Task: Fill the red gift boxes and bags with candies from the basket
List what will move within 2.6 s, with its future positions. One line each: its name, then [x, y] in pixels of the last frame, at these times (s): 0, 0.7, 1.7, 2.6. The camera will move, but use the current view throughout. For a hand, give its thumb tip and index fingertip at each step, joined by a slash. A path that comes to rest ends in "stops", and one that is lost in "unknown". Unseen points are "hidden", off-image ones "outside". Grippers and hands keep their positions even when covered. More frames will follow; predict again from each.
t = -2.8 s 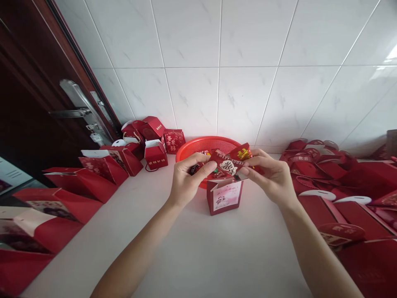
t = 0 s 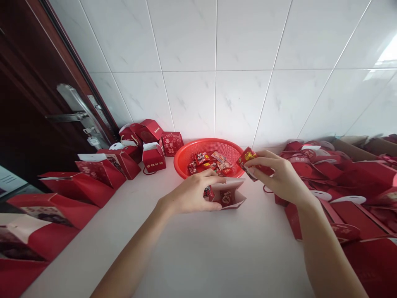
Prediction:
small red gift box with pink label: [227, 195] [236, 204] [229, 205] [228, 205]
red and yellow candy packets: [249, 159] [251, 182] [242, 180] [240, 177]
small dark red wrapped candy: [208, 193] [212, 217] [209, 192] [213, 190]
left hand: [222, 207]/[230, 181] [224, 221]/[239, 198] [224, 195]/[230, 182] [223, 191]/[234, 184]
right hand: [250, 167]/[243, 168] [256, 190]/[253, 203] [242, 189]/[245, 198] [237, 186]/[244, 194]

